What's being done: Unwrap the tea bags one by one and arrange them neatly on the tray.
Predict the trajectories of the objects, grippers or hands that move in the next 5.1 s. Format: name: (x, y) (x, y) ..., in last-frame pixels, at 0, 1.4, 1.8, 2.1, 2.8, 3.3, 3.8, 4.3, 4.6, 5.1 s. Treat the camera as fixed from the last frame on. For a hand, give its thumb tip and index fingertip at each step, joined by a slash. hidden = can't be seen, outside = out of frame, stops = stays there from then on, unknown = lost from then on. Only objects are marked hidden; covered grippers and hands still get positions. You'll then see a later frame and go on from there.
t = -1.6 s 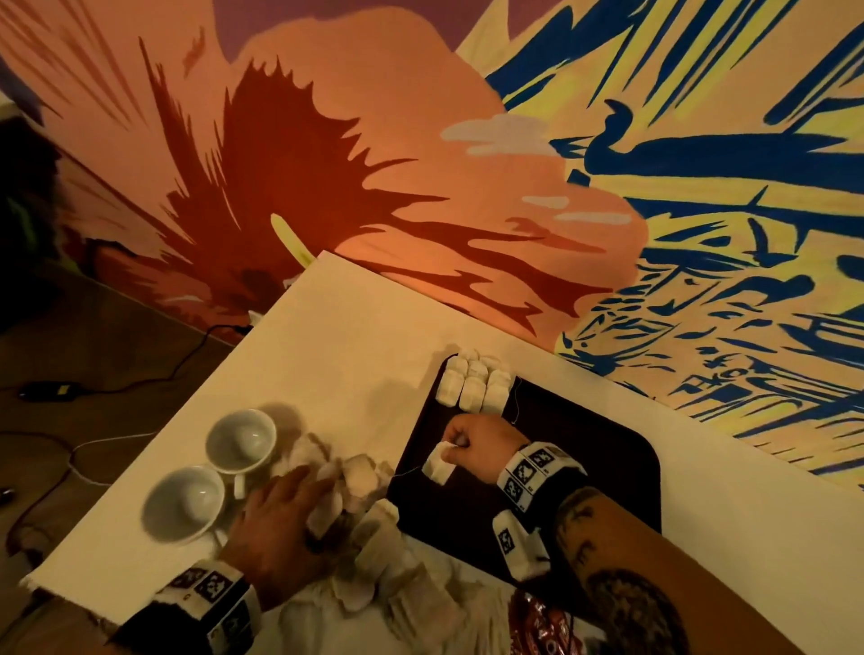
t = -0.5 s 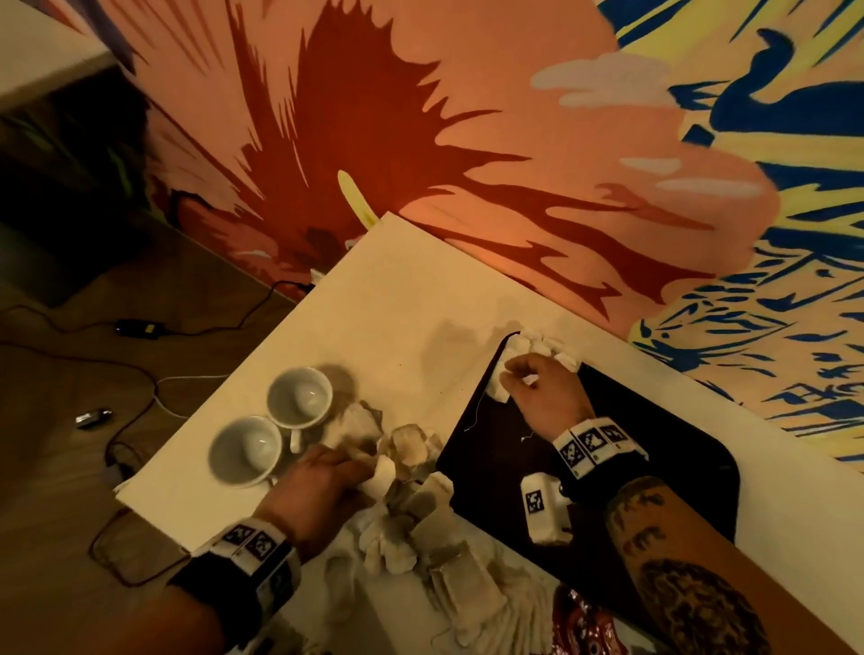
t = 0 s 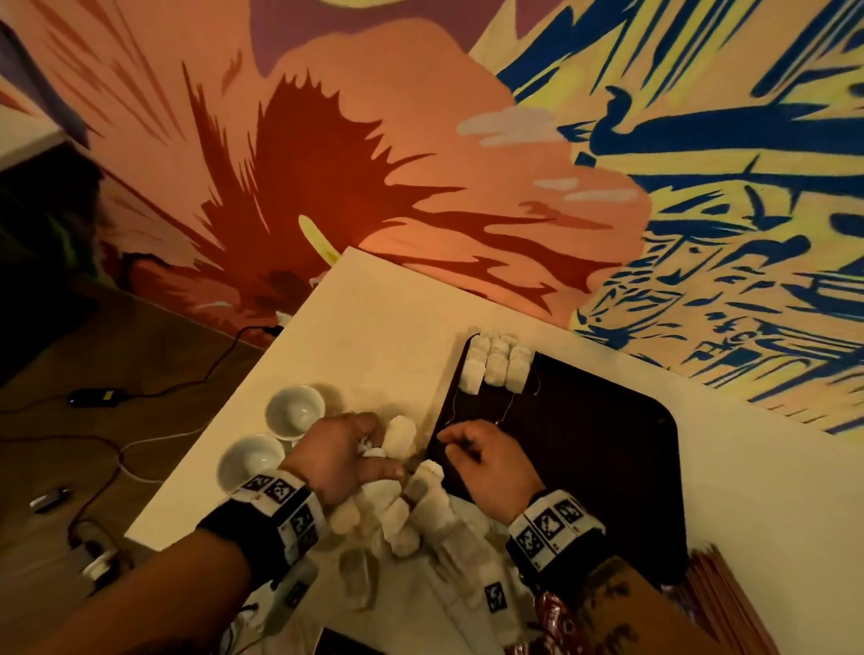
white tea bag: (398, 436) (399, 423) (410, 426) (455, 411) (498, 399) (491, 386) (496, 378) stops
white tea bag: hidden hidden hidden (416, 444) (452, 421) (446, 400) (436, 387) (446, 400) (468, 402) (467, 432)
left hand: (405, 472)/(374, 452) (396, 412)/(401, 407) (416, 402)/(430, 426) (436, 411)/(432, 410) (444, 417)/(439, 407) (442, 402)/(422, 398) (447, 382)/(439, 376) (443, 394)/(435, 396) (450, 398)/(443, 396) (475, 425)/(467, 379)
right hand: (448, 445)/(437, 437) (396, 429)/(389, 426) (410, 423)/(407, 425) (454, 409)/(452, 418) (498, 392)/(499, 390) (497, 374)/(501, 376) (450, 396)/(452, 385) (446, 412)/(446, 402) (460, 410)/(478, 421) (472, 418)/(472, 401)

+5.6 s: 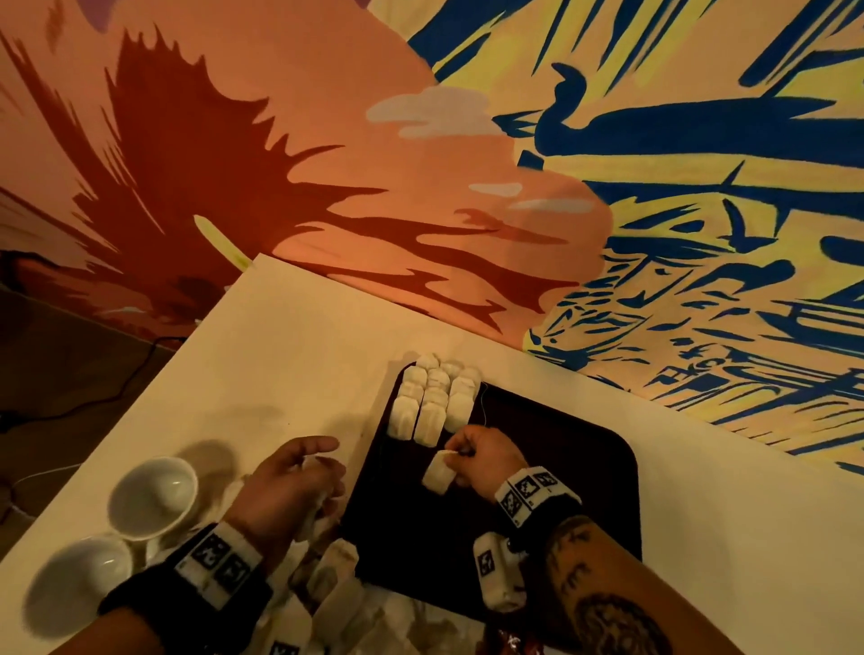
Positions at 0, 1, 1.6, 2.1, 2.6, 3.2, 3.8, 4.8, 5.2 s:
white tea bag: hidden (323, 480) (323, 503) (348, 509) (419, 441) (396, 444) (391, 437) stops
white tea bag: hidden hidden hidden (295, 505) (323, 502) (279, 466) (309, 469) (421, 533) (427, 448)
white tea bag: hidden hidden hidden hidden hidden hidden hidden (304, 514) (303, 489)
left hand: (345, 475)/(339, 447) (348, 455)/(344, 438) (316, 501)/(333, 489) (355, 518)/(325, 502) (344, 488)/(349, 486) (299, 457)/(301, 454) (324, 447)/(327, 463) (318, 464)/(337, 490) (314, 460)/(334, 468)
right hand: (444, 455)/(445, 452) (365, 455)/(367, 436) (339, 487)/(345, 493) (379, 468)/(383, 471) (439, 421)/(434, 427) (393, 432)/(395, 433) (389, 404)/(392, 402) (418, 521)/(422, 513) (428, 439)/(432, 437)

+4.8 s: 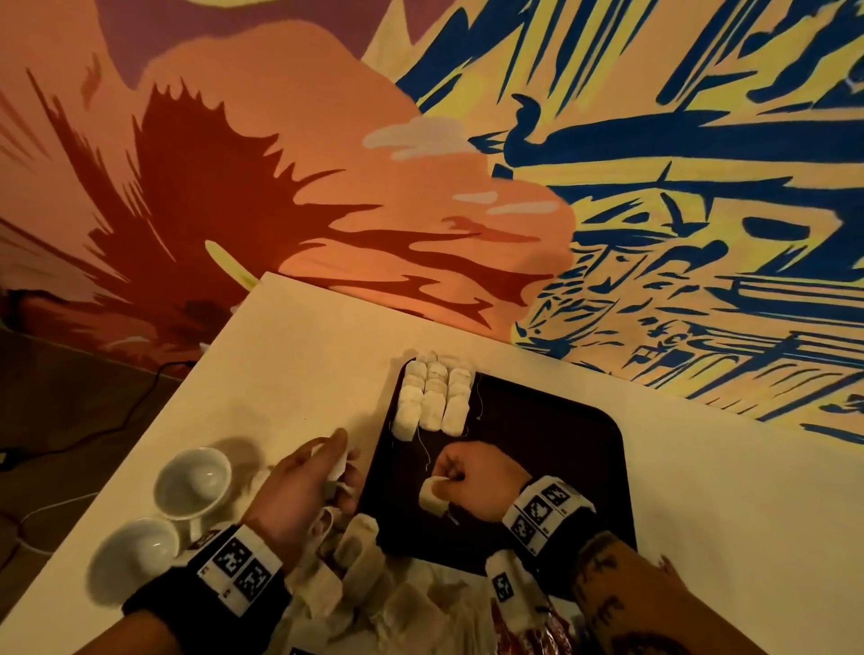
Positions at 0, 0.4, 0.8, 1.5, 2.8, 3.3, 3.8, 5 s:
white tea bag: (433, 496) (432, 431) (430, 423) (428, 408) (428, 408) (428, 408) (428, 408) hidden
white tea bag: (337, 466) (331, 453) (336, 462) (346, 432) (451, 431) (451, 417) stops
white tea bag: hidden hidden hidden hidden hidden (348, 451) (340, 443) (430, 431)
left hand: (343, 433)/(360, 456) (337, 434)/(355, 440) (338, 441)/(350, 433) (353, 429)/(345, 421) (327, 470)/(344, 460) (352, 454)/(350, 418) (343, 433)/(338, 417) (315, 463)/(322, 467)
right hand: (431, 485)/(434, 479) (433, 423)/(436, 420) (428, 415)/(434, 410) (364, 433)/(363, 433) (449, 423)/(453, 422) (431, 390)/(437, 390) (342, 458)/(357, 449) (429, 422)/(430, 422)

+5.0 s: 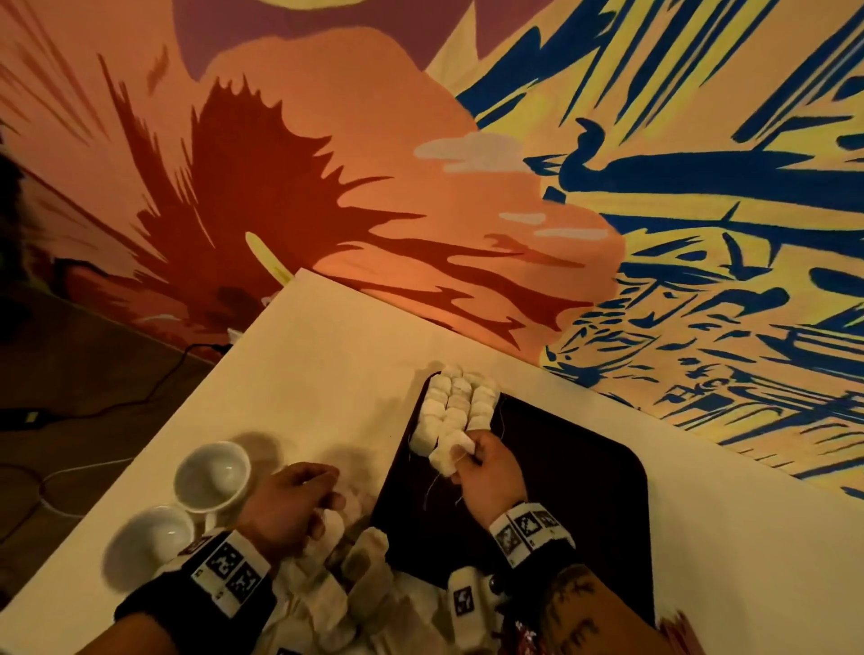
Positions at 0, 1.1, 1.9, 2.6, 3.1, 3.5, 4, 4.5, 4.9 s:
white tea bag: (451, 452) (421, 447) stops
white tea bag: hidden (331, 494) (382, 467) (416, 508) (438, 485) (445, 454) stops
white tea bag: hidden hidden hidden hidden hidden hidden hidden (319, 583) (301, 591)
left hand: (333, 472)/(339, 476) (319, 488)/(344, 441) (368, 472)/(368, 447) (416, 515)/(419, 452) (319, 503)/(330, 482) (302, 537)/(314, 518) (304, 627)/(290, 507) (301, 591)/(310, 539) (310, 557)/(303, 542)
right hand: (451, 443)/(451, 443) (428, 428)/(425, 408) (395, 476)/(396, 466) (416, 501)/(414, 495) (438, 474)/(444, 473) (449, 438)/(451, 435) (446, 457)/(454, 443) (411, 571)/(407, 545) (400, 577)/(381, 556)

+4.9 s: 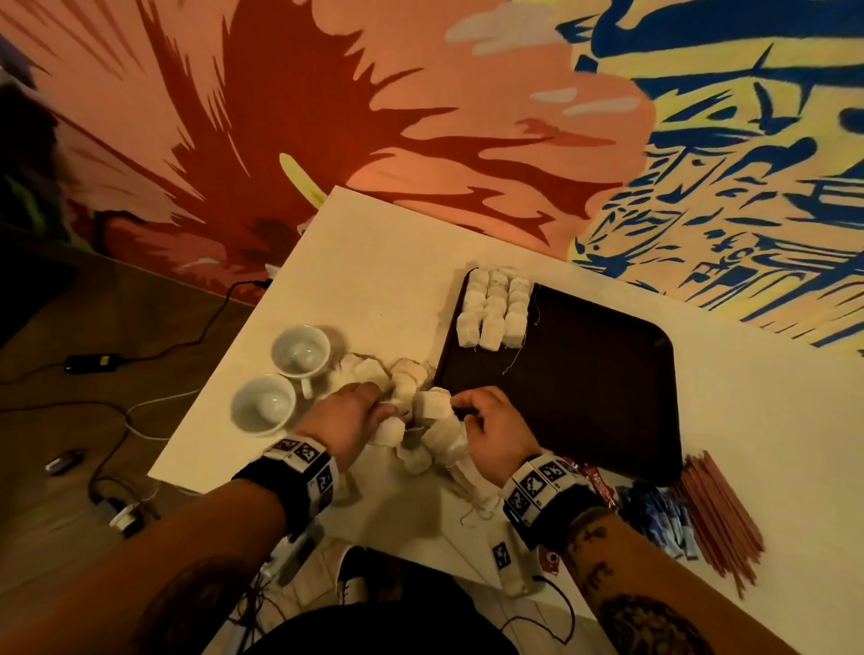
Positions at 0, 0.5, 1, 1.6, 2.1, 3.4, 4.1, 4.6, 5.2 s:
white tea bag: (387, 429) (398, 361) (387, 365) (442, 350) (480, 345) (510, 341) stops
white tea bag: hidden hidden hidden hidden hidden (414, 368) (440, 342) (442, 348) (462, 362)
left hand: (392, 402)/(382, 397) (397, 342)/(388, 368) (373, 338)/(386, 359) (407, 342)/(394, 351) (467, 344)/(466, 350) (419, 334)/(428, 344) (440, 309)/(437, 333) (447, 334)/(440, 352) (429, 356)/(431, 360)
right hand: (468, 413)/(450, 401) (398, 356)/(400, 353) (381, 378)/(380, 378) (454, 337)/(446, 338) (499, 331)/(502, 328) (508, 314)/(509, 308) (451, 320)/(454, 332) (444, 369)/(452, 350) (462, 351)/(468, 349)

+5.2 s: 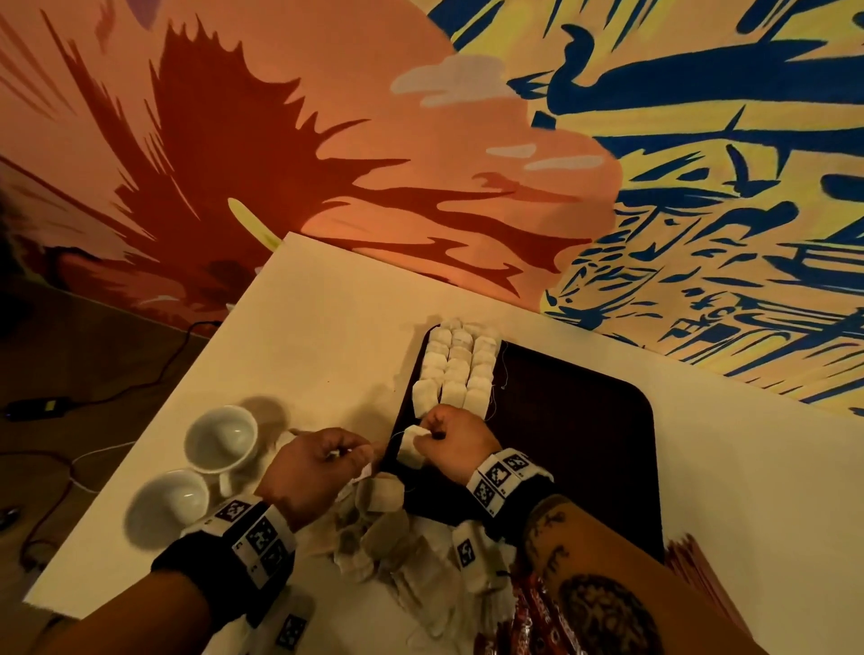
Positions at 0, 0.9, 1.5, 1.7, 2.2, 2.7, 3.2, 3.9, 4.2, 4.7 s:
white tea bag: (413, 446) (423, 403) stops
white tea bag: hidden (353, 456) (337, 460) (354, 460) (377, 489) (409, 468) (446, 433) (448, 410) stops
white tea bag: hidden hidden hidden hidden hidden hidden (357, 440) (375, 429) (389, 439) (464, 467)
left hand: (369, 447)/(370, 453) (332, 416)/(351, 431) (325, 414)/(346, 439) (343, 423)/(351, 458) (389, 446)/(368, 494) (408, 474)/(397, 488) (359, 458)/(367, 436) (383, 452)/(377, 416) (391, 458)/(381, 404) (369, 488)/(364, 462)
right hand: (412, 434)/(418, 432) (413, 387)/(429, 378) (345, 459)/(351, 463) (371, 445)/(377, 449) (375, 477)/(381, 481) (403, 453)/(404, 442) (440, 419)/(442, 420) (435, 371)/(438, 370) (383, 423)/(389, 420) (465, 457)/(460, 452)

